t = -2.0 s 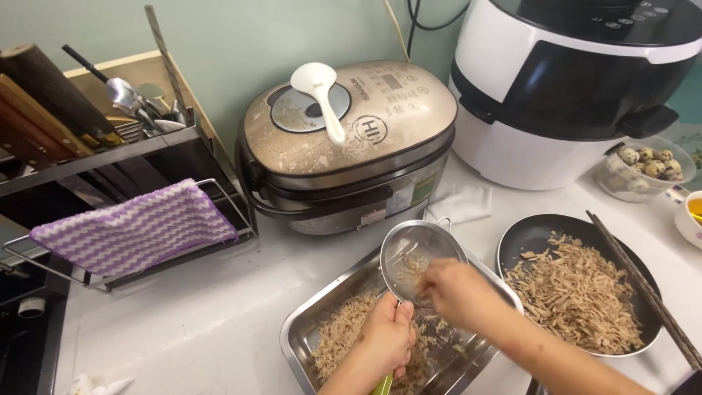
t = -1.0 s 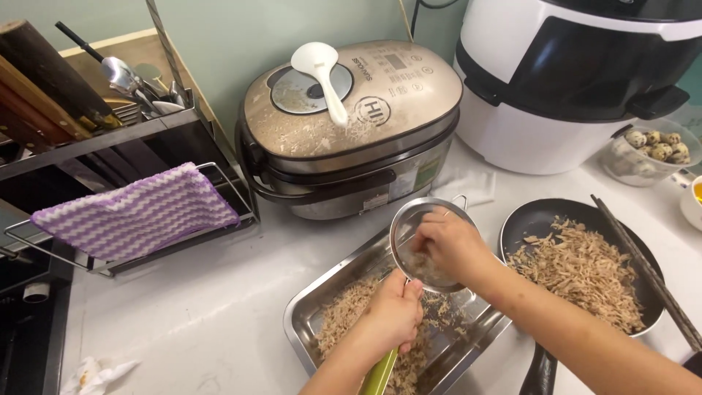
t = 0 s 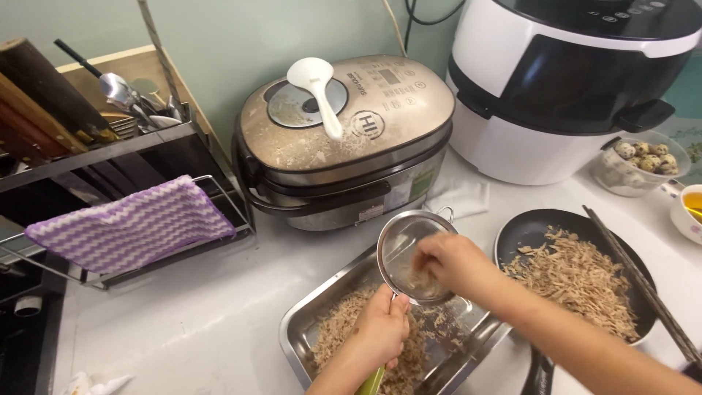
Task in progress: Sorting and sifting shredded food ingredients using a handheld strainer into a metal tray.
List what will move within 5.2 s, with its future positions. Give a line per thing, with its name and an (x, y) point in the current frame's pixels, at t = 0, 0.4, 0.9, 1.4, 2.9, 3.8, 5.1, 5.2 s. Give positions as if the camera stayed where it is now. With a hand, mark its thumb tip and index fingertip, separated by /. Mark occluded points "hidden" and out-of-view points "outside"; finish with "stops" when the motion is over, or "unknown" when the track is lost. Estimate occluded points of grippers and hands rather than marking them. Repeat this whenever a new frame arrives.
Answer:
metal mesh strainer with green handle: (417, 260) (423, 258) (428, 261) (419, 260) (417, 260) (429, 269) stops
small clump of shredded meat: (420, 275) (407, 265) (410, 280) (404, 261) (411, 268) (418, 270) (410, 265) (416, 267)
left hand: (409, 300)/(413, 299) (409, 298)/(411, 302) (415, 301)/(420, 307) (409, 297)/(412, 306) (409, 297)/(412, 304) (419, 307)/(421, 316) stops
right hand: (429, 266)/(421, 260) (416, 285)/(408, 281) (422, 282)/(420, 280) (416, 285)/(410, 278) (429, 266)/(421, 263) (426, 264)/(423, 261) (413, 266)/(408, 262) (418, 259)/(416, 255)

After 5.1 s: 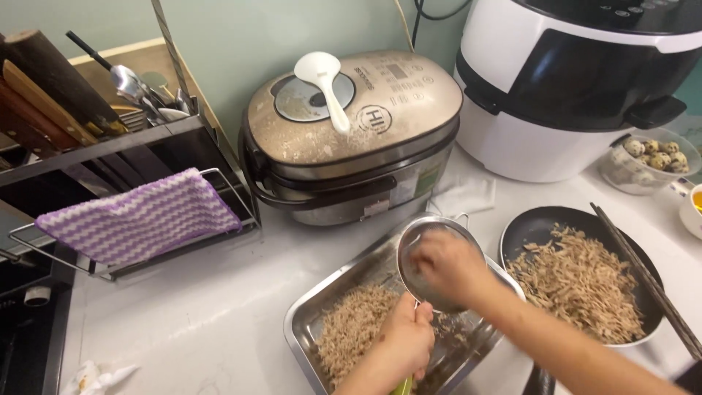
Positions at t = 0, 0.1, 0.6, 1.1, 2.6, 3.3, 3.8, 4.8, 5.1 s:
metal mesh strainer with green handle: (438, 267) (433, 265) (425, 267) (420, 263) (433, 263) (426, 262) (414, 253) (425, 257) (432, 262)
small clump of shredded meat: (417, 261) (422, 264) (425, 276) (419, 279) (417, 284) (426, 274) (411, 271) (413, 265) (424, 264)
left hand: (425, 306)/(422, 309) (423, 300)/(426, 308) (415, 306)/(417, 312) (411, 302)/(416, 310) (421, 304)/(423, 305) (418, 301)/(418, 309) (409, 294)/(411, 298) (416, 296)/(420, 306) (425, 303)/(424, 312)
right hand: (420, 262)/(415, 258) (425, 256)/(423, 252) (433, 263)/(427, 260) (436, 264)/(423, 261) (426, 279)/(421, 277) (437, 269)/(436, 268) (439, 274)/(433, 275) (430, 277)/(410, 258) (433, 260)/(427, 256)

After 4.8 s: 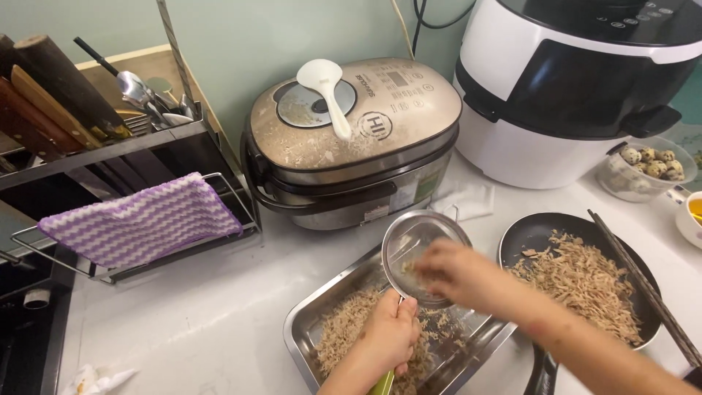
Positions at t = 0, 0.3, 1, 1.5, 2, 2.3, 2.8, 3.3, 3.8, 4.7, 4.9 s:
metal mesh strainer with green handle: (424, 261) (431, 266) (425, 262) (429, 262) (427, 266) (433, 262) (443, 259) (425, 257) (429, 257) (415, 259) (411, 256)
small clump of shredded meat: (412, 269) (423, 267) (410, 274) (414, 272) (428, 277) (409, 277) (422, 263) (416, 265) (410, 273) (409, 261) (407, 265)
left hand: (415, 299)/(419, 309) (424, 307)/(423, 315) (414, 300)/(416, 307) (418, 302)/(423, 307) (421, 306)/(422, 316) (425, 306)/(426, 315) (429, 298)/(429, 309) (414, 294)/(417, 305) (416, 296)/(418, 302) (401, 297)/(400, 303) (398, 295)/(398, 302)
right hand: (429, 281)/(410, 261) (432, 264)/(426, 260) (436, 283)/(436, 278) (416, 267)/(409, 255) (434, 266)/(425, 261) (418, 284)/(412, 279) (433, 261)/(424, 259) (425, 285)/(416, 273) (429, 279)/(426, 277) (438, 270)/(423, 267) (435, 257)/(402, 242)

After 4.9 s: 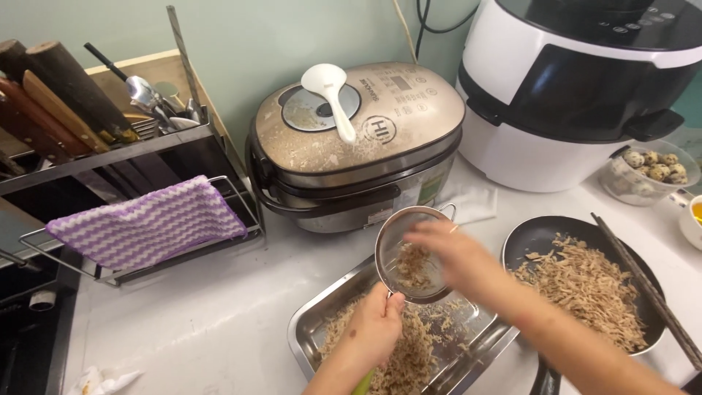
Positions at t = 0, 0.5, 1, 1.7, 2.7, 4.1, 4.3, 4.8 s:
metal mesh strainer with green handle: (416, 257) (408, 259) (406, 272) (464, 286) (473, 291) (441, 267) (435, 263) (443, 261)
small clump of shredded meat: (412, 266) (387, 317) hidden hidden hidden hidden hidden hidden
small clump of shredded meat: hidden hidden hidden (554, 300) (479, 281) (442, 262) (424, 272) (425, 269)
left hand: (403, 295)/(402, 301) (366, 296)/(357, 291) (356, 306)/(356, 291) (440, 321)/(443, 333) (452, 328)/(453, 339) (435, 308)/(437, 311) (428, 302)/(429, 304) (434, 301)/(431, 309)
right hand: (440, 257)/(408, 242) (431, 293)/(402, 282) (417, 293)/(398, 280) (566, 310)/(548, 291) (492, 285)/(477, 269) (450, 265)/(445, 263) (432, 287)/(424, 286) (432, 275)/(427, 268)

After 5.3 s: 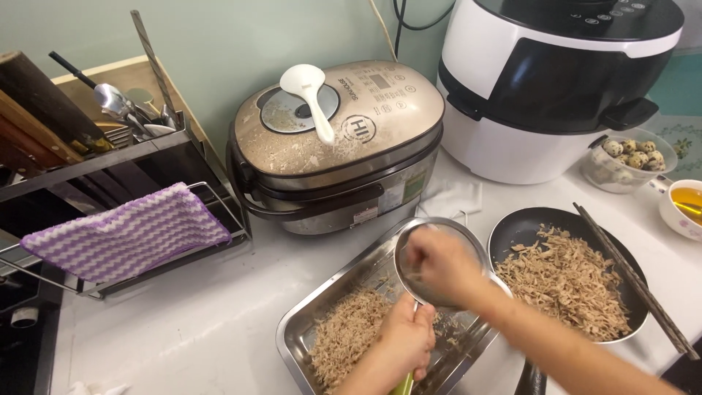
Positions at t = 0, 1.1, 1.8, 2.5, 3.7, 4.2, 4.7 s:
metal mesh strainer with green handle: (439, 267) (420, 260) (427, 261) (422, 260) (417, 265) stops
small clump of shredded meat: (417, 263) (406, 277) (419, 270) (409, 272) (401, 274) (396, 269) (407, 283)
left hand: (428, 308)/(423, 306) (411, 302)/(415, 305) (417, 306)/(419, 299) (415, 302)/(413, 305) (411, 303)/(409, 307) (405, 306)/(410, 305) (413, 312)/(416, 308)
right hand: (423, 260)/(419, 256) (425, 286)/(421, 284) (428, 252)/(422, 248) (414, 277)/(407, 275) (423, 286)/(420, 284) (412, 292)/(409, 288) (414, 295)/(413, 294)

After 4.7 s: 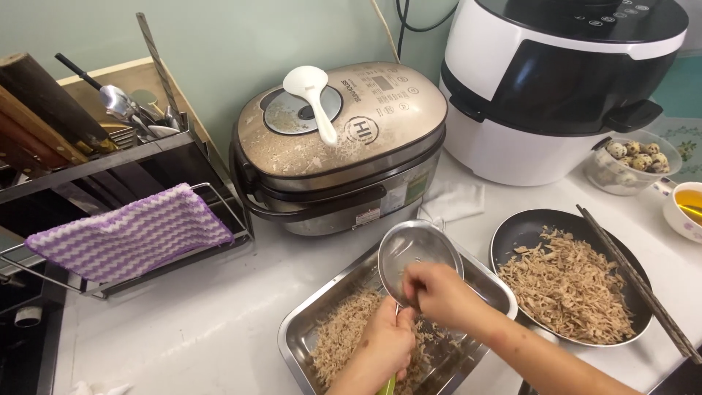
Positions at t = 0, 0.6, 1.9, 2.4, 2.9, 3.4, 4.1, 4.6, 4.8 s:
metal mesh strainer with green handle: (419, 268) (427, 264) (439, 266) (418, 264) (406, 255) (410, 258) (423, 267) (419, 264) (416, 260)
small clump of shredded meat: (408, 283) (407, 273) (424, 261) (417, 268) (404, 267) (401, 276) (421, 275) stops
left hand: (414, 312)/(417, 308) (417, 307)/(417, 310) (427, 306)/(430, 303) (414, 307)/(414, 299) (404, 296)/(403, 297) (401, 297)/(401, 301) (419, 306)/(417, 307) (415, 309)/(412, 312) (410, 308)/(411, 306)
right hand: (415, 295)/(414, 294) (415, 271)/(407, 269) (426, 255)/(427, 252) (426, 271)/(425, 269) (423, 271)/(418, 271) (419, 282)/(419, 282) (416, 264)/(415, 263) (418, 254)/(410, 250) (419, 261)/(408, 246)

